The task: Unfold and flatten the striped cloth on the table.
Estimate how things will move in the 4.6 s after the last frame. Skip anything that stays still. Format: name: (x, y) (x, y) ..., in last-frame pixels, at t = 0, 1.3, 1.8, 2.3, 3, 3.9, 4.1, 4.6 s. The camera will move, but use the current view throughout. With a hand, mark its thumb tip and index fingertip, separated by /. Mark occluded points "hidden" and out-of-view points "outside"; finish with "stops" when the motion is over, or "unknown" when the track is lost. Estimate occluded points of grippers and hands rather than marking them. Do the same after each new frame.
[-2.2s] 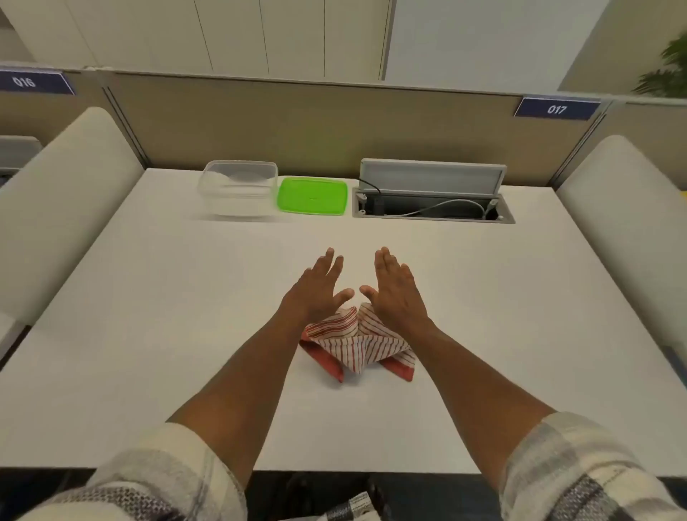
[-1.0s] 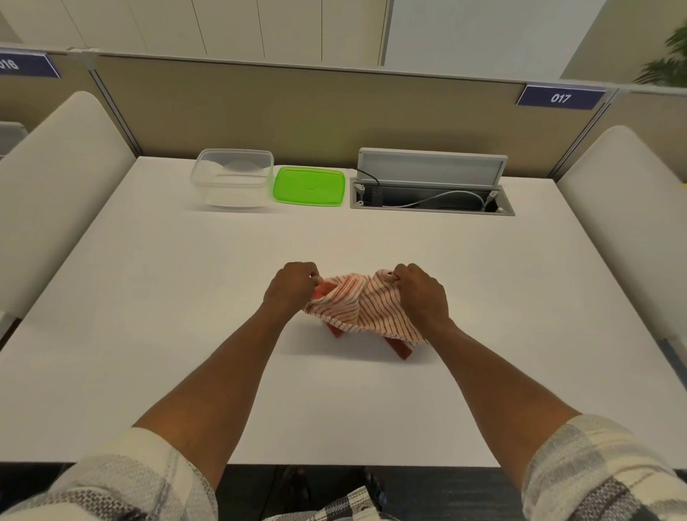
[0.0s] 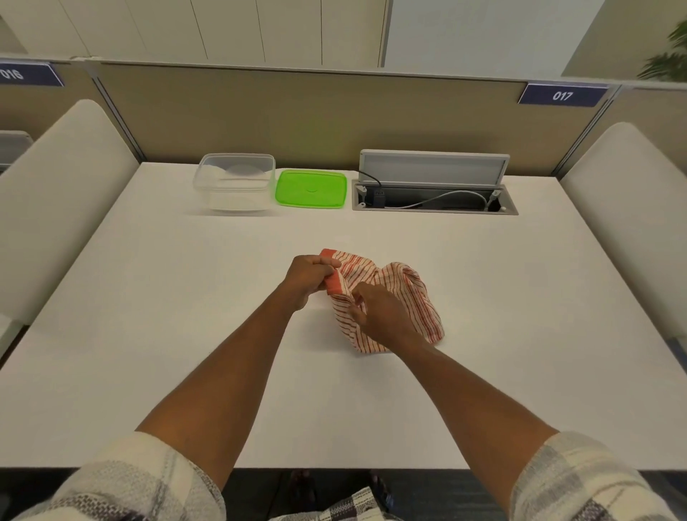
red and white striped cloth: (386, 292) (372, 284) (349, 262) (356, 237) (364, 193) (346, 286) (344, 281) (343, 266)
left hand: (329, 273)/(339, 270) (323, 226)/(327, 227) (271, 188)/(271, 195) (245, 159)/(246, 164) (211, 132)/(224, 137) (238, 259)/(240, 267) (246, 248)/(246, 253) (257, 227)/(258, 231)
right hand: (347, 306)/(354, 298) (369, 308)/(371, 311) (434, 288)/(435, 294) (483, 201)/(474, 212) (536, 149)/(527, 147) (458, 275)/(454, 274) (448, 250)/(449, 254) (436, 237)/(436, 242)

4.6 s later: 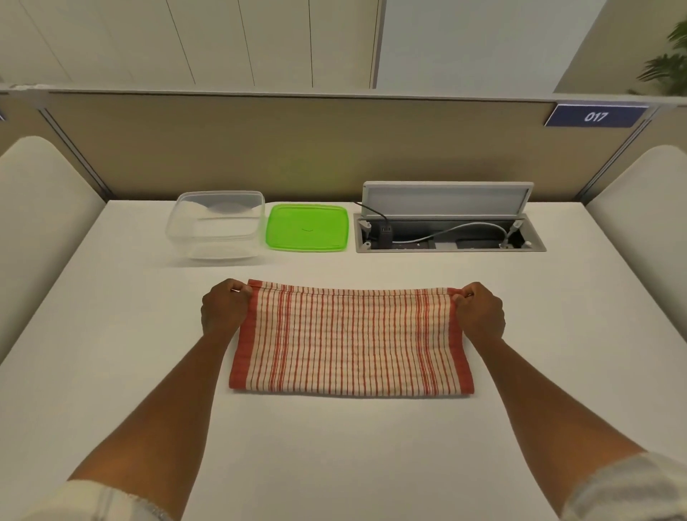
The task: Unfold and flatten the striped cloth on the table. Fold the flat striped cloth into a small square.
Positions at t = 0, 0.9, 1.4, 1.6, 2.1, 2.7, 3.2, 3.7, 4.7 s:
red and white striped cloth: (352, 341) (358, 340) (351, 341) (350, 341) (371, 342) (412, 348) (414, 354) (409, 344) (416, 342)
left hand: (244, 288)/(246, 291) (262, 309)/(252, 310) (254, 298)/(254, 302) (253, 294)/(250, 295) (306, 262)/(293, 253) (439, 284)/(424, 264) (433, 324)/(435, 305) (378, 404)/(375, 372) (362, 340)/(363, 341)
right hand: (461, 292)/(462, 298) (284, 359)/(290, 340) (253, 371)/(252, 354) (253, 366)/(251, 353) (307, 344)/(306, 343) (435, 366)/(436, 358) (457, 383)/(469, 377) (439, 404)/(440, 379) (472, 362)/(466, 359)

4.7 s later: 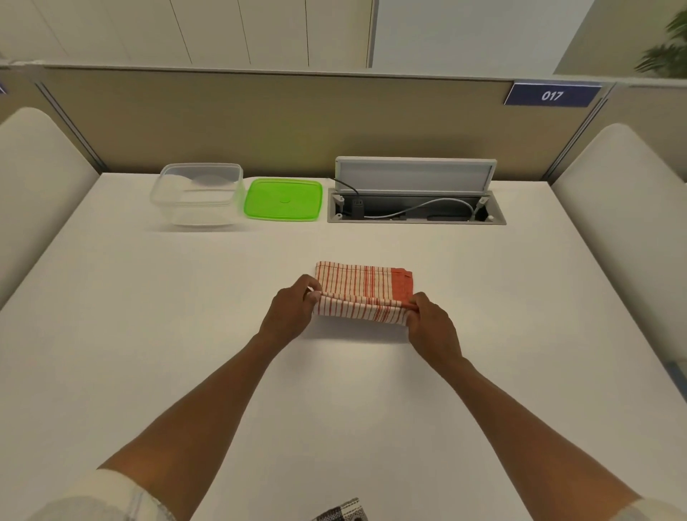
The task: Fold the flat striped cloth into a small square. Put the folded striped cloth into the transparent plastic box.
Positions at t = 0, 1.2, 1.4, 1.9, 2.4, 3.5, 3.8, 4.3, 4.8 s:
red and white striped cloth: (364, 292) (367, 272) (369, 270) (371, 273) (369, 274) (364, 287) (357, 289) (318, 284) (241, 253)
left hand: (315, 289)/(317, 290) (325, 256)/(320, 250) (350, 263)/(348, 248) (362, 284)/(357, 257) (343, 274)/(334, 250) (329, 285)/(320, 289) (317, 282)/(309, 284) (273, 279)/(267, 282) (199, 248)/(193, 251)
right hand: (414, 311)/(409, 309) (412, 257)/(419, 255) (391, 258)/(397, 246) (376, 282)/(390, 259) (389, 278)/(411, 257) (398, 298)/(410, 295) (391, 298)/(400, 297) (357, 288)/(365, 285) (291, 255)/(300, 253)

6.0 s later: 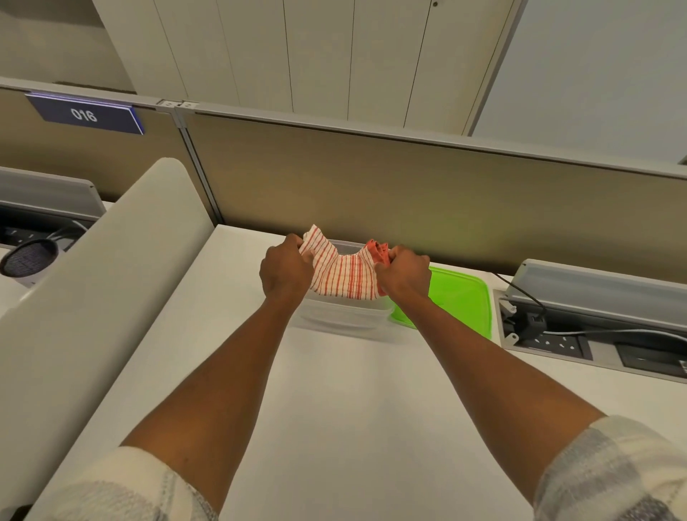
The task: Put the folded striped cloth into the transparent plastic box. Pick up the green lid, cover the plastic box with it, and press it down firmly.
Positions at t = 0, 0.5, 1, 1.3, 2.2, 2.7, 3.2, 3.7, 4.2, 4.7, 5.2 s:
green plastic lid: (455, 302) (455, 302) (455, 302) (455, 302) (455, 302) (443, 301) (461, 305) (491, 298) (450, 298) (374, 294) (358, 283)
left hand: (313, 250)/(298, 248) (316, 268)/(299, 243) (346, 270)/(340, 241) (398, 290)/(403, 261) (406, 329)/(420, 312) (406, 325)/(414, 319) (416, 332)/(423, 327) (414, 324)/(423, 319) (365, 303)/(367, 286) (309, 289)/(299, 271) (313, 288)/(303, 258)
right hand: (381, 259)/(387, 267) (382, 270)/(391, 262) (415, 280)/(426, 271) (461, 307)/(468, 289) (487, 352)/(480, 331) (493, 345)/(487, 338) (510, 347)/(510, 346) (560, 350)/(565, 348) (515, 322)/(533, 312) (443, 294)/(458, 284) (406, 290)/(416, 267)

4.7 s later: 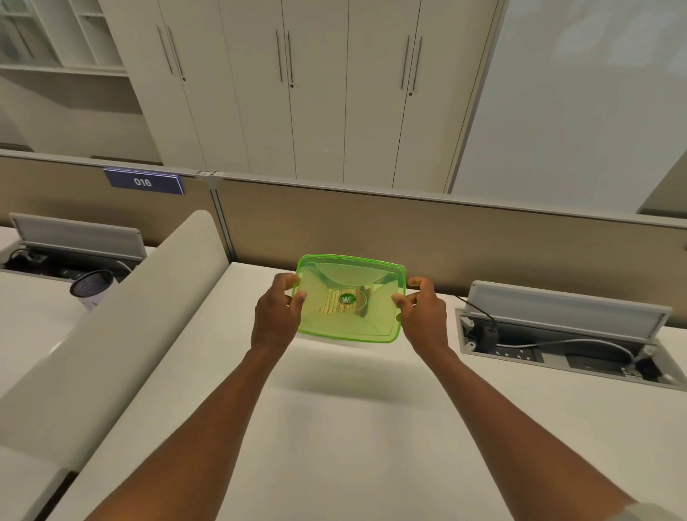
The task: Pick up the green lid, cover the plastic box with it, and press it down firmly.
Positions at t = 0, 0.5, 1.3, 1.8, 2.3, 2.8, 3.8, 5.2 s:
green plastic lid: (348, 299) (336, 292) (330, 287) stops
left hand: (301, 293)/(293, 280) (305, 299)/(298, 278) (296, 289)/(299, 272) (294, 288)/(296, 274) (297, 288)/(296, 273) (299, 288)/(295, 269) (298, 288)/(294, 270) (330, 297)/(322, 276)
right hand: (396, 296)/(407, 289) (374, 298)/(381, 282) (364, 301)/(375, 290) (362, 298)/(372, 289) (361, 295)/(374, 281) (362, 297)/(375, 282) (364, 298)/(376, 283) (338, 299)/(351, 281)

